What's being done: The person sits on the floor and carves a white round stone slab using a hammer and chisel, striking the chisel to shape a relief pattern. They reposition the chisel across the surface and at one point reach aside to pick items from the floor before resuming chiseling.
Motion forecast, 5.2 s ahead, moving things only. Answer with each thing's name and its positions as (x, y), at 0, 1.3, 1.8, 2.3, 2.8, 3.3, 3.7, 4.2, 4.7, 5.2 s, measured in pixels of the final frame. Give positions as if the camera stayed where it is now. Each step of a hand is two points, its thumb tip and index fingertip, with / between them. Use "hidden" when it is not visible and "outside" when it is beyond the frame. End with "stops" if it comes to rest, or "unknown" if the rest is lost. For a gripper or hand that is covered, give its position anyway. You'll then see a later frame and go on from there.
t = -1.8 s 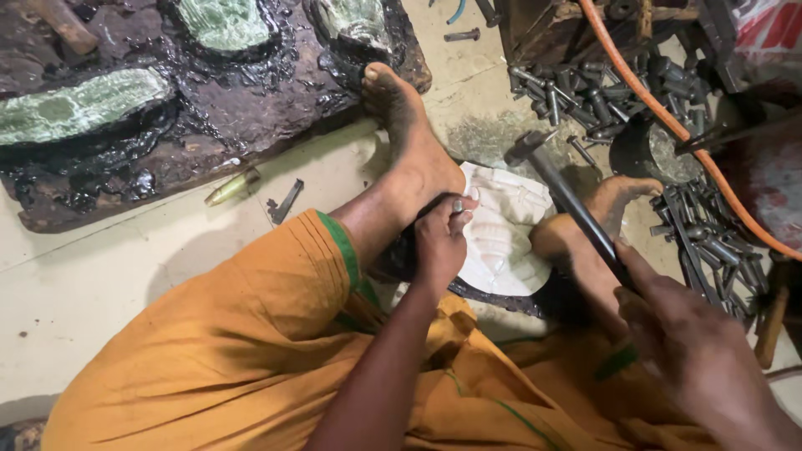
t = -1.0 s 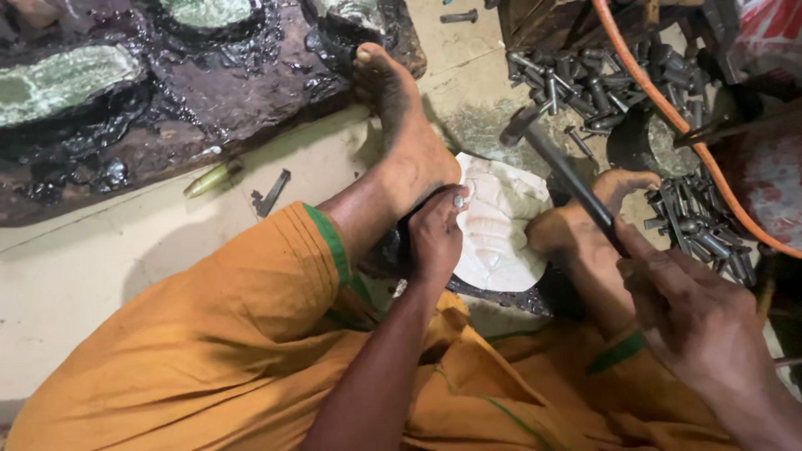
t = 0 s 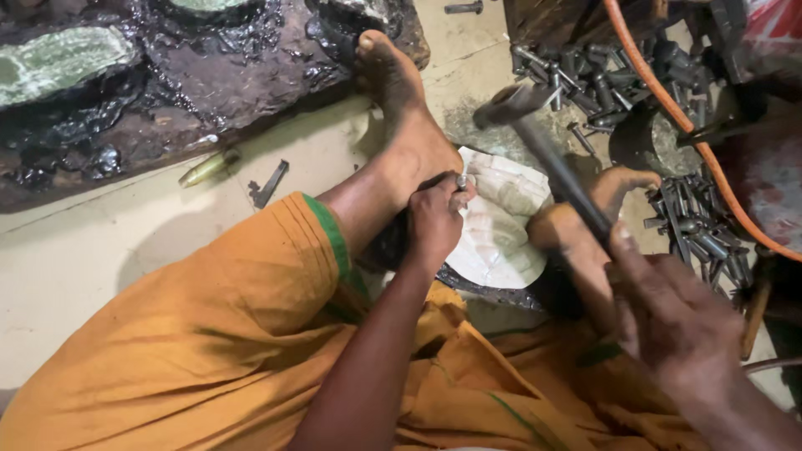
dark metal hammer: (564, 182) (535, 121) (540, 107) (546, 93) (550, 146) (598, 46) (587, 90) (636, 79) (592, 151) (699, 77)
small steel chisel: (461, 185) (450, 178) (455, 173) (464, 172) (481, 172) (490, 166) (496, 161) (506, 162) (517, 163) (535, 158)
left hand: (466, 193)/(469, 191) (456, 181)/(455, 180) (458, 175)/(458, 173) (471, 176)/(469, 176) (482, 169)/(486, 169) (490, 168)/(496, 167) (500, 161)/(501, 161) (508, 159)/(509, 158) (523, 159)/(520, 158) (541, 158)/(534, 156)
right hand: (613, 266)/(620, 220) (626, 210)/(604, 143) (604, 221)/(550, 150) (638, 179)/(612, 121) (639, 213)/(608, 166) (697, 137)/(687, 73) (680, 171)/(665, 141) (711, 172)/(710, 141) (703, 236)/(672, 207) (777, 173)/(775, 154)

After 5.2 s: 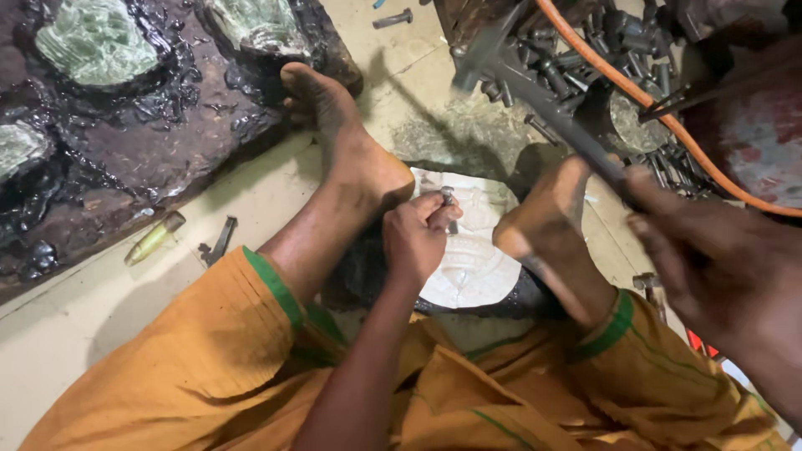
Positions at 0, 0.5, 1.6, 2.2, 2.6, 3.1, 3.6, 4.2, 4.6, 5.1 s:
dark metal hammer: (570, 132) (555, 214) (651, 218) (700, 208) (628, 251) (682, 236) (625, 252) (634, 252) (660, 242) (683, 333)
small steel chisel: (450, 208) (464, 209) (486, 215) (505, 217) (517, 216) (535, 218) (537, 218) (541, 219) (551, 220) (574, 194)
left hand: (455, 208)/(450, 205) (468, 214)/(462, 206) (489, 224)/(490, 213) (507, 225)/(505, 214) (519, 231)/(514, 219) (539, 229)/(532, 219) (543, 227)/(532, 218) (545, 232)/(535, 222) (553, 233)/(549, 218) (572, 220)/(573, 204)
right hand: (655, 228)/(652, 205) (623, 279)/(620, 266) (668, 298)/(680, 243) (708, 291)/(735, 251) (647, 319)/(647, 286) (687, 310)/(707, 273) (652, 328)/(658, 287) (655, 323)/(662, 284) (670, 316)/(678, 285) (669, 383)/(685, 348)

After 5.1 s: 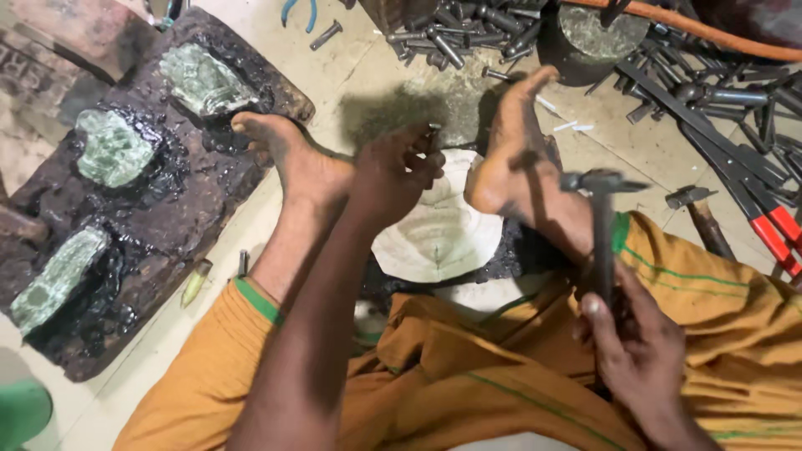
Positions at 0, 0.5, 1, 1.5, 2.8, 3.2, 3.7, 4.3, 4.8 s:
dark metal hammer: (603, 244) (598, 228) (564, 199) (549, 219) (561, 245) (585, 248) (404, 192) (262, 234) (280, 202)
small steel chisel: (429, 138) (495, 178) (476, 172) (486, 174) (512, 189) (405, 165) (305, 226) (315, 224) (308, 217)
left hand: (434, 163)/(436, 147) (489, 192)/(492, 181) (479, 192)/(473, 181) (490, 189)/(480, 184) (500, 192)/(496, 192) (417, 179)/(413, 172) (314, 225)/(311, 220) (313, 222)/(313, 214) (312, 221)/(309, 213)
right hand: (593, 303)/(612, 260) (606, 274)/(613, 234) (576, 232)/(577, 201) (558, 252)/(562, 217) (559, 280)/(568, 240) (575, 292)/(597, 245) (436, 252)/(426, 195) (305, 274)/(271, 237) (325, 238)/(293, 204)

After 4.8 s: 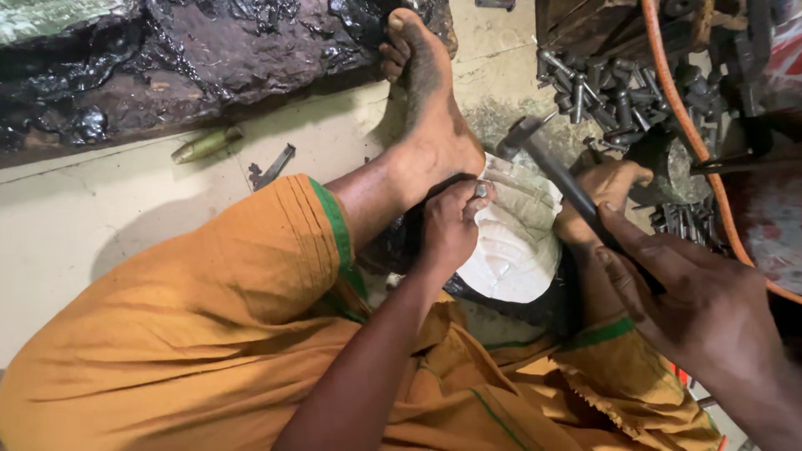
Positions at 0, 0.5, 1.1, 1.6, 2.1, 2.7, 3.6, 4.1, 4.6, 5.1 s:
dark metal hammer: (573, 194) (607, 214) (570, 204) (627, 206) (561, 244) (500, 240) outside outside outside outside
small steel chisel: (480, 194) (483, 197) (486, 193) (471, 201) (470, 233) (458, 231) hidden hidden hidden (408, 261)
left hand: (479, 199)/(487, 192) (476, 202)/(487, 193) (475, 209)/(494, 199) (482, 212)/(483, 205) (482, 241)/(487, 235) (476, 235)/(475, 229) (435, 335)/(436, 333) (447, 313)/(452, 319) (433, 296)/(438, 299) (421, 258)/(416, 258)
right hand: (613, 262)/(611, 214) (621, 269)/(640, 243) (613, 281)/(610, 248) (650, 276)/(672, 237) (632, 342)/(621, 280) (603, 319)/(549, 256) outside unknown

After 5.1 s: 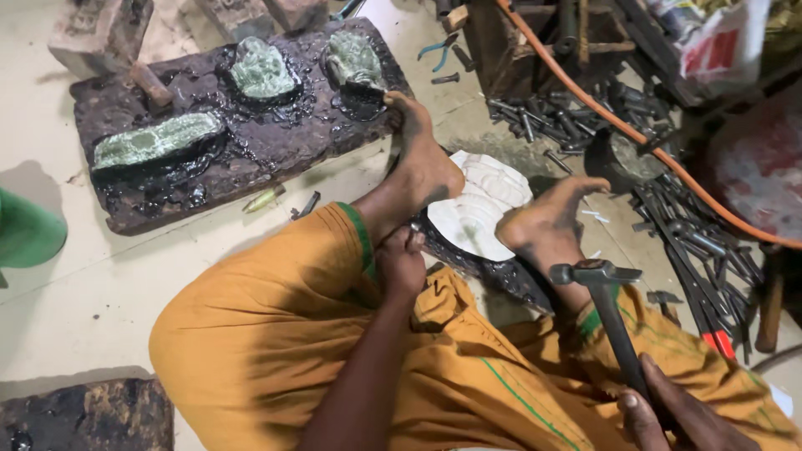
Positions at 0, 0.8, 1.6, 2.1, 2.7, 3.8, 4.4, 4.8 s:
dark metal hammer: (619, 338) (482, 133) (473, 136) (497, 156) (520, 162) (543, 195) (578, 212) (610, 245)
small steel chisel: (411, 238) (443, 173) (446, 172) (453, 172) (465, 176) (484, 183) (480, 179) (490, 191)
left hand: (420, 233)/(417, 237) (450, 179)/(450, 175) (445, 180)/(452, 173) (452, 179)/(460, 174) (465, 177)/(470, 178) (475, 141)/(417, 77) (468, 144)/(423, 101) (476, 152)/(445, 92)
right hand: (636, 393)/(650, 361) (538, 202)/(518, 149) (529, 181)/(508, 149) (554, 212)/(534, 170) (564, 217)/(552, 176) (585, 251)/(579, 213) (586, 250)/(600, 223) (605, 271)/(618, 245)

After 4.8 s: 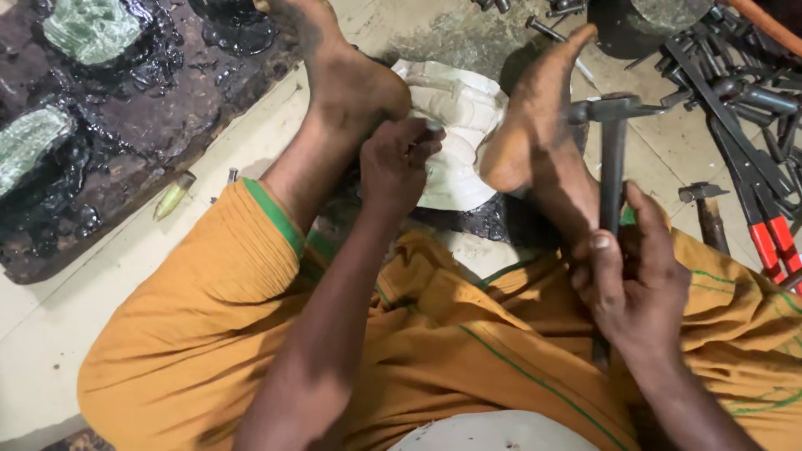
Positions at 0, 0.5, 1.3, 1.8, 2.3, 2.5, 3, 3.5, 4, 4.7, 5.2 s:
dark metal hammer: (610, 194) (599, 180) (526, 186) (536, 196) (583, 225) (588, 218) (546, 237) (533, 243) (619, 235) (535, 235) (543, 239)
small steel chisel: (430, 129) (450, 134) (469, 143) (479, 148) (495, 155) (498, 154) (513, 100) (503, 148) (499, 149) (508, 163) (504, 167)
left hand: (397, 71)/outside (445, 147)/(447, 146) (453, 152)/(464, 149) (462, 153)/(475, 154) (474, 157)/(490, 153) (476, 160)/(491, 158) (501, 122)/(508, 106) (496, 154)/(491, 146) (494, 155)/(491, 150) (496, 166)/(500, 162) (496, 173)/(499, 169)
right hand: (602, 238)/(622, 190) (595, 234)/(619, 189) (541, 245)/(550, 218) (563, 247)/(575, 215) (570, 251)/(596, 224) (563, 250)/(586, 221) (527, 263)/(519, 254) (521, 264)/(517, 269) (572, 255)/(539, 271) (518, 267)/(510, 279) (534, 270)/(511, 281)

